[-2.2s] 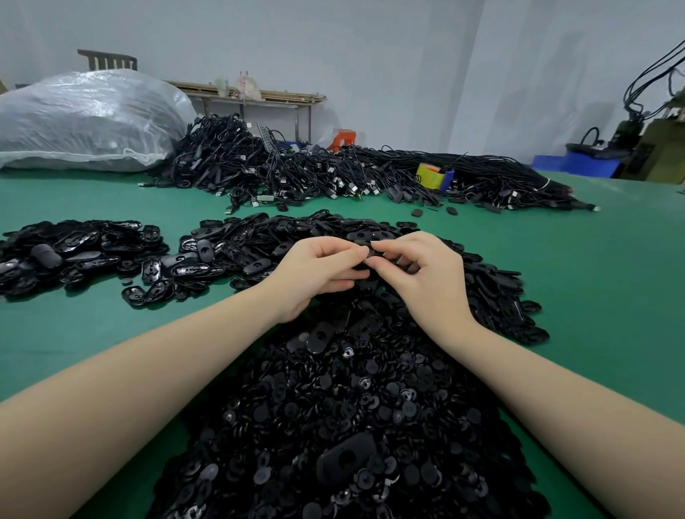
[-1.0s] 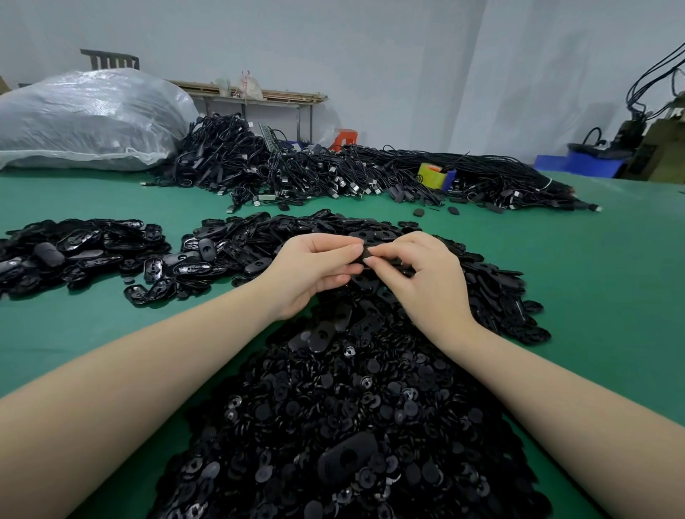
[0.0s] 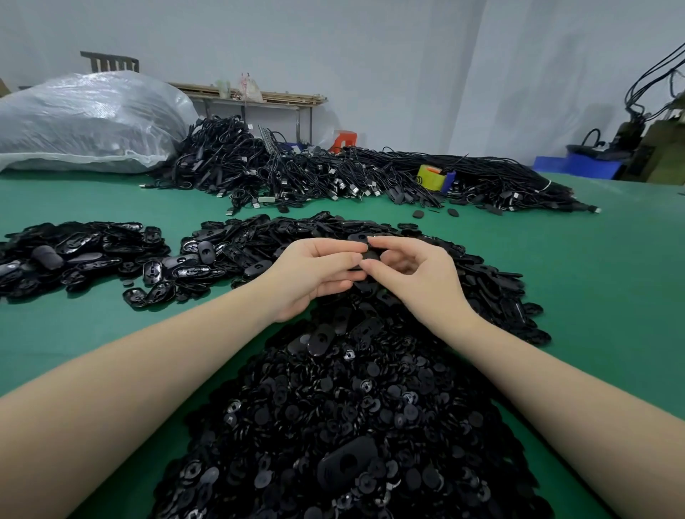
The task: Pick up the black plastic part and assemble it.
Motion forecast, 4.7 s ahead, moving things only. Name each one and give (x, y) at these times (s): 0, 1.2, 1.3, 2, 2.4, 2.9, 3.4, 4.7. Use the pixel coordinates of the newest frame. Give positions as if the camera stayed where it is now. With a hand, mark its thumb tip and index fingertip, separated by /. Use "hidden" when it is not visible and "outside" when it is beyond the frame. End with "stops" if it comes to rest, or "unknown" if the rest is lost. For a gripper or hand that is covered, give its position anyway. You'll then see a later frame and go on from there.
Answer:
left hand: (361, 257)/(368, 248) (363, 263)/(368, 255) (362, 264)/(368, 255) (366, 269)/(375, 255) (367, 270)/(373, 256) (367, 269)/(375, 257) (360, 261)/(364, 250) (359, 267)/(373, 257)
right hand: (363, 261)/(365, 240) (371, 266)/(364, 254) (370, 265)/(363, 255) (371, 271)/(366, 259) (369, 272)/(365, 260) (370, 268)/(365, 260) (364, 266)/(365, 250) (370, 270)/(367, 257)

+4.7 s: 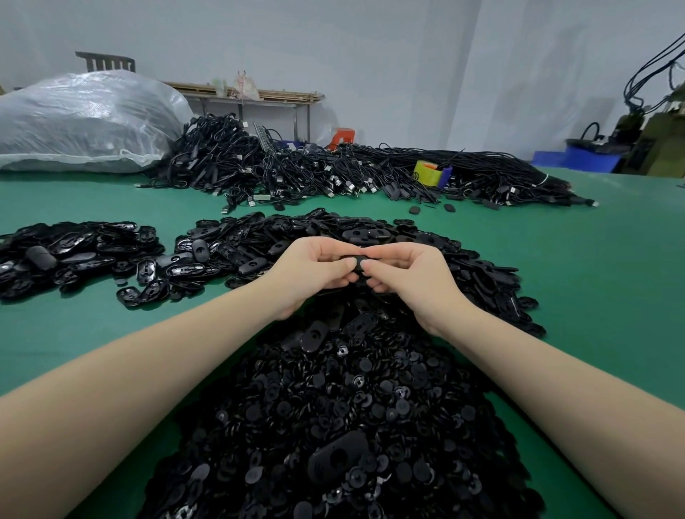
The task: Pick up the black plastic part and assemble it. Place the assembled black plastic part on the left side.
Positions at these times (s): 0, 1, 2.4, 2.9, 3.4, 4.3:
black oval plastic shell: (358, 263) (363, 265) (138, 188) hidden hidden hidden
small round black plastic button: hidden hidden hidden (468, 309) (459, 313) (368, 247)
left hand: (354, 263)/(367, 253) (363, 269)/(374, 255) (138, 198)/(140, 179) (369, 231)/(380, 227) (458, 301)/(464, 303) (367, 245)/(364, 233)
right hand: (364, 266)/(361, 254) (363, 266)/(366, 258) (387, 231)/(371, 244) (446, 188)/(416, 191) (447, 153)/(417, 164) (354, 260)/(351, 246)

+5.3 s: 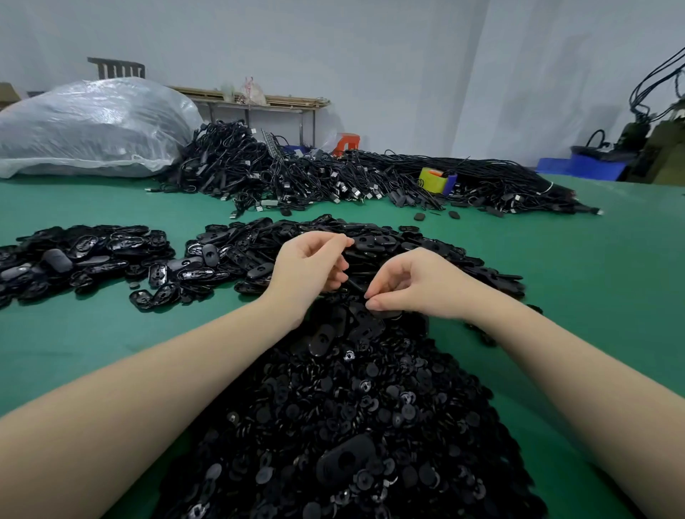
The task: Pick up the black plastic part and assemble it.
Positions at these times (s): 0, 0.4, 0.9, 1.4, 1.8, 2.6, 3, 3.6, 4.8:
black oval plastic shell: (383, 310) (387, 293) (372, 264) (365, 261) (365, 262) (368, 254) (353, 256) (345, 253) (366, 258)
left hand: (345, 239)/(355, 244) (341, 230)/(349, 232) (366, 264)/(368, 242) (357, 261)/(354, 242) (356, 257)/(358, 248) (355, 258)/(363, 243) (347, 253)/(360, 242) (351, 245)/(353, 236) (357, 266)/(366, 252)
right hand: (364, 305)/(367, 299) (370, 281)/(372, 276) (379, 247)/(383, 247) (377, 254)/(379, 252) (374, 258)/(375, 253) (387, 251)/(389, 246) (388, 249)/(390, 246) (378, 261)/(379, 256) (381, 258)/(377, 256)

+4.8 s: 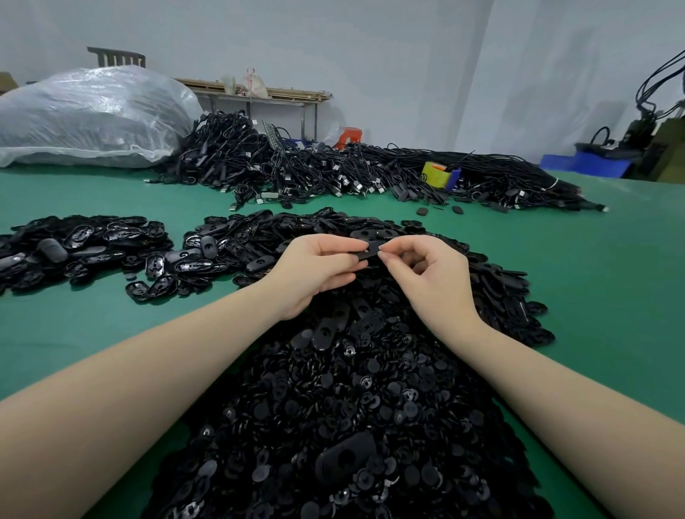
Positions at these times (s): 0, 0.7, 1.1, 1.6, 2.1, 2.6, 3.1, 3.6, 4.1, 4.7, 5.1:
left hand: (359, 259)/(368, 245) (367, 249)/(380, 253) (367, 247)/(376, 251) (367, 251)/(375, 253) (362, 249)/(371, 247) (366, 255)/(369, 246) (368, 259)/(370, 250) (368, 261)/(372, 253) (366, 262)/(371, 251) (365, 263)/(373, 252) (363, 259)/(369, 246)
right hand: (384, 252)/(379, 250) (374, 258)/(372, 253) (374, 256)/(371, 250) (371, 265)/(371, 254) (375, 257)/(373, 250) (373, 257)/(378, 262) (374, 261)/(378, 265) (372, 264)/(372, 265) (372, 266)/(369, 266) (368, 268)/(368, 263) (372, 266)/(369, 255)

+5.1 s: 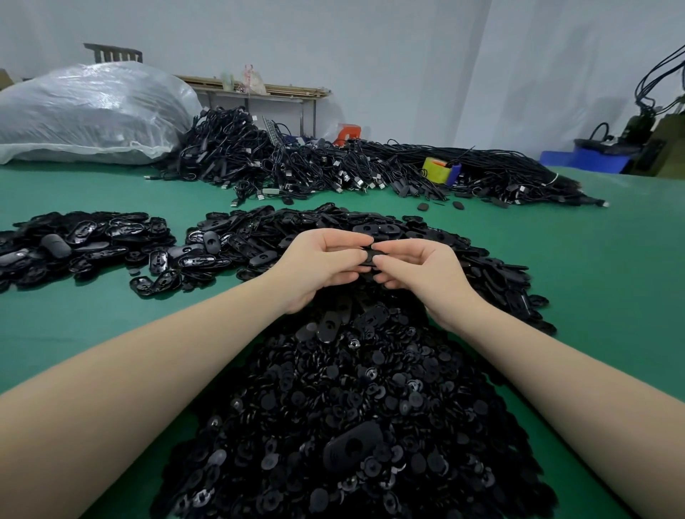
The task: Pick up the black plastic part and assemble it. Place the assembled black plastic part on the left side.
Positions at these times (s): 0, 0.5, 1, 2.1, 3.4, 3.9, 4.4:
black oval plastic shell: (370, 257) (374, 259) (374, 262) (290, 183) hidden hidden hidden
black oval plastic shell: hidden hidden hidden hidden (263, 266) (268, 268) (329, 208)
left hand: (366, 253)/(372, 240) (370, 259)/(374, 245) (370, 262)/(379, 251) (289, 184)/(285, 171) (285, 250)/(270, 247) (289, 263)/(283, 253) (336, 210)/(332, 201)
right hand: (375, 261)/(372, 249) (377, 262)/(374, 252) (376, 265)/(374, 257) (427, 215)/(397, 231) (417, 218)/(388, 238) (402, 227)/(381, 242) (341, 282)/(357, 290)

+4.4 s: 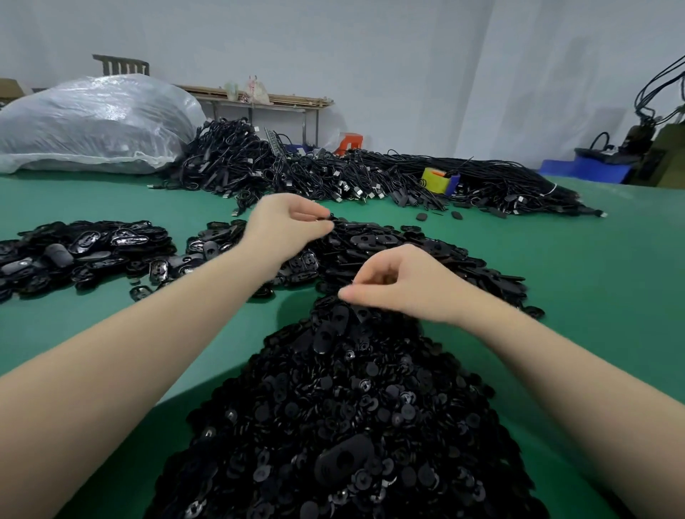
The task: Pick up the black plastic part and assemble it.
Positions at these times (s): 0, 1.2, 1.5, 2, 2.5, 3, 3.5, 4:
black oval plastic shell: (326, 219) (358, 255) (361, 255) (367, 265) stops
left hand: (333, 222)/(329, 213) (356, 270)/(363, 242) (358, 270)/(366, 238) (364, 251)/(359, 250) (363, 263)/(375, 259) (372, 257)/(374, 259) stops
right hand: (337, 293)/(353, 301) (387, 263)/(394, 280) (383, 260)/(387, 276) (382, 259)/(383, 276) (380, 258)/(373, 258) (378, 258)/(374, 268) (375, 263)/(372, 250) (378, 264)/(377, 252)

